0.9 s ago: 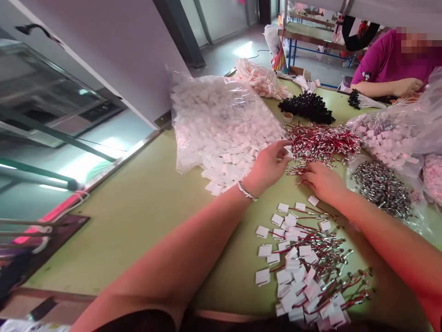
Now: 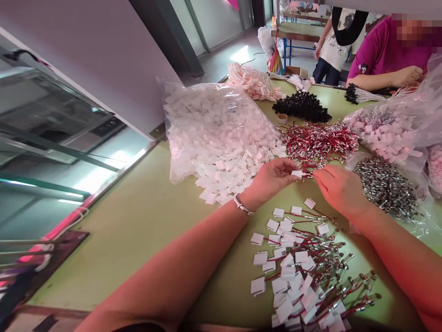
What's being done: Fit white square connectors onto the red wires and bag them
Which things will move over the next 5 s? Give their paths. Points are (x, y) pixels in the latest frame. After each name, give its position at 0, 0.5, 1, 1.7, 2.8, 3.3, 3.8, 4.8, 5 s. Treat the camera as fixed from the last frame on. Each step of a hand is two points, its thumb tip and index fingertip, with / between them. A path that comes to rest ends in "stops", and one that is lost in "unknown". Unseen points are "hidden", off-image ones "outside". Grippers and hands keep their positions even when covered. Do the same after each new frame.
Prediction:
white square connector: (297, 174) (301, 181) (302, 184) hidden hidden hidden hidden hidden hidden
red wire with metal ends: hidden hidden hidden hidden (309, 183) (306, 195) hidden hidden hidden
small metal clip: hidden hidden hidden hidden (316, 182) (317, 195) hidden hidden hidden
left hand: (299, 177)/(297, 171) (304, 184)/(304, 177) (304, 186)/(307, 182) (317, 191)/(315, 193) (312, 183)/(313, 190) (310, 178)/(311, 178) (302, 175)/(304, 179) (307, 179)/(312, 185) (312, 184)/(317, 188)
right hand: (319, 174)/(317, 184) (321, 175)/(319, 183) (313, 183)/(312, 188) (366, 182)/(367, 185) (320, 184)/(320, 188) (318, 197)/(319, 204) (351, 183)/(351, 188) (323, 180)/(317, 180) (321, 183)/(317, 186)

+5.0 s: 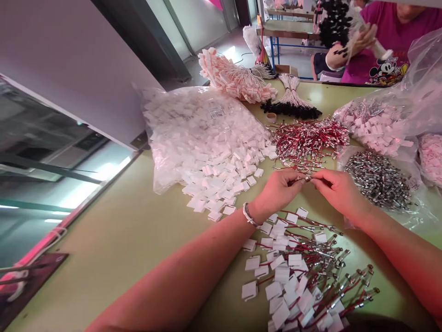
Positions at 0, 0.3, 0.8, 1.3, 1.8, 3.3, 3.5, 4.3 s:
red wire with metal ends: (303, 179) (304, 189) (302, 192) (302, 192) (302, 192) (302, 192) (302, 192) hidden
small metal clip: (309, 178) (310, 188) (319, 190) (319, 190) (319, 190) hidden hidden hidden
red wire with metal ends: hidden hidden hidden hidden (301, 173) (306, 183) (301, 189) hidden
left hand: (303, 182)/(309, 186) (302, 188)/(307, 196) (305, 187)/(305, 194) (292, 165)/(297, 179) (297, 174)/(291, 185) (303, 177)/(303, 180) (294, 178)/(294, 175) (293, 169)/(292, 174)
right hand: (312, 181)/(309, 184) (311, 190)/(315, 198) (348, 155)/(347, 163) (349, 174)/(350, 176) (352, 177)/(356, 179) (315, 185)/(313, 190) (313, 193)/(312, 195) (357, 167)/(354, 166)

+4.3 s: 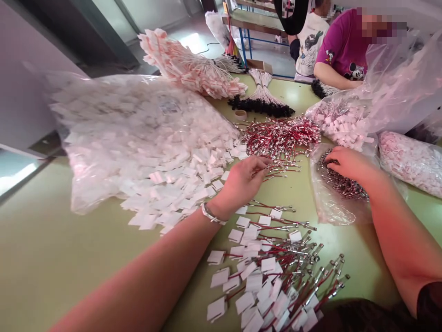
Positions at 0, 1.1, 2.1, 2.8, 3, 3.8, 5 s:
red wire with metal ends: (270, 165) (276, 165) (281, 185) (276, 206) (276, 206) (276, 206) hidden
red wire with metal ends: hidden hidden hidden hidden (276, 166) (281, 177) (274, 200)
left hand: (264, 170)/(263, 175) (269, 167)/(273, 174) (280, 186)/(281, 191) (276, 185)/(278, 191) (271, 168)/(275, 172) (279, 180)/(280, 187) (257, 205)/(259, 200)
right hand: (328, 164)/(326, 163) (292, 172)/(288, 172) (286, 187)/(286, 195) (303, 175)/(307, 187) (333, 165)/(336, 170) (292, 179)/(285, 180) (292, 198)/(299, 202)

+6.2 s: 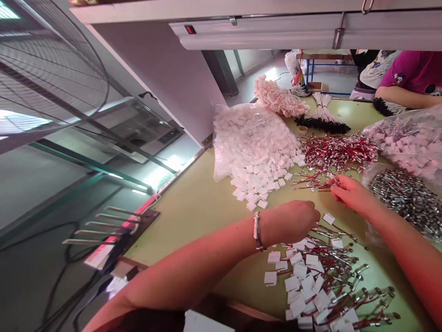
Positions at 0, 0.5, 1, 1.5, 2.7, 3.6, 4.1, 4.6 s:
white square connector: hidden hidden hidden (308, 186) (312, 198) (307, 212) stops
left hand: (307, 222)/(309, 228) (287, 179)/(289, 182) (291, 176)/(298, 172) (311, 192)/(315, 181) (316, 203)/(323, 189) (290, 174)/(295, 174) (310, 188)/(314, 183) (313, 193)/(315, 189)
right hand: (329, 189)/(328, 188) (324, 189)/(328, 200) (323, 190)/(326, 195) (325, 191)/(327, 197) (321, 199)/(326, 204) (325, 190)/(328, 197) (327, 189)/(327, 195) (329, 192)/(330, 198)

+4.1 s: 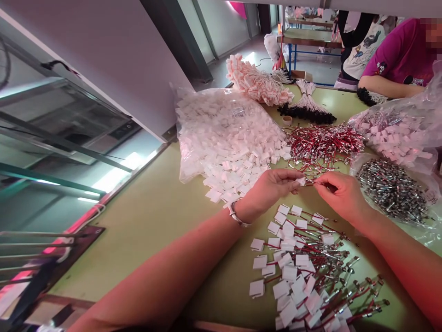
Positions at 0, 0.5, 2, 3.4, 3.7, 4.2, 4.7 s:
white square connector: hidden hidden hidden (291, 189) (294, 192) (301, 188) (301, 188)
red wire with metal ends: hidden hidden (316, 179) (300, 192) stops
left hand: (300, 185)/(304, 179) (304, 189)/(305, 185) (271, 177)/(278, 178) (300, 177)/(298, 183) (301, 179)/(301, 182) (294, 183)/(311, 172) (299, 183)/(305, 157)
right hand: (318, 184)/(318, 191) (320, 187)/(321, 194) (326, 180)/(324, 191) (306, 194)/(305, 198) (309, 195)/(308, 200) (307, 195)/(308, 202) (304, 197)/(306, 205)

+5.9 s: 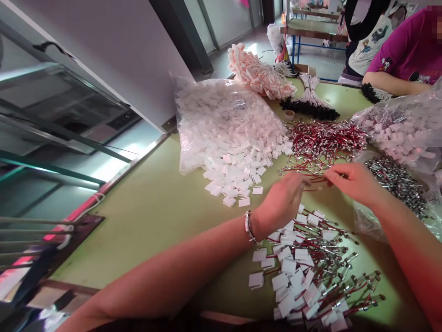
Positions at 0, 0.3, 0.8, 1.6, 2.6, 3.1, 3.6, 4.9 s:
white square connector: hidden hidden hidden (296, 180) (301, 188) (302, 192) (316, 226) (315, 227)
red wire with metal ends: hidden hidden (348, 172) (308, 183) (311, 190) (309, 194) (330, 232) hidden
red wire with metal ends: hidden hidden hidden hidden hidden hidden (306, 176) (303, 189)
left hand: (302, 188)/(312, 183) (318, 210)/(319, 218) (257, 191)/(262, 191) (300, 185)/(301, 177) (303, 195)/(306, 186) (307, 197)/(304, 190) (313, 231)/(321, 227) (298, 175)/(300, 176)
right hand: (320, 182)/(320, 190) (315, 183)/(314, 185) (338, 162)/(340, 165) (315, 184)/(312, 189) (314, 193)/(317, 200) (307, 195)/(314, 204) (314, 176)/(318, 186) (307, 193)/(309, 199)

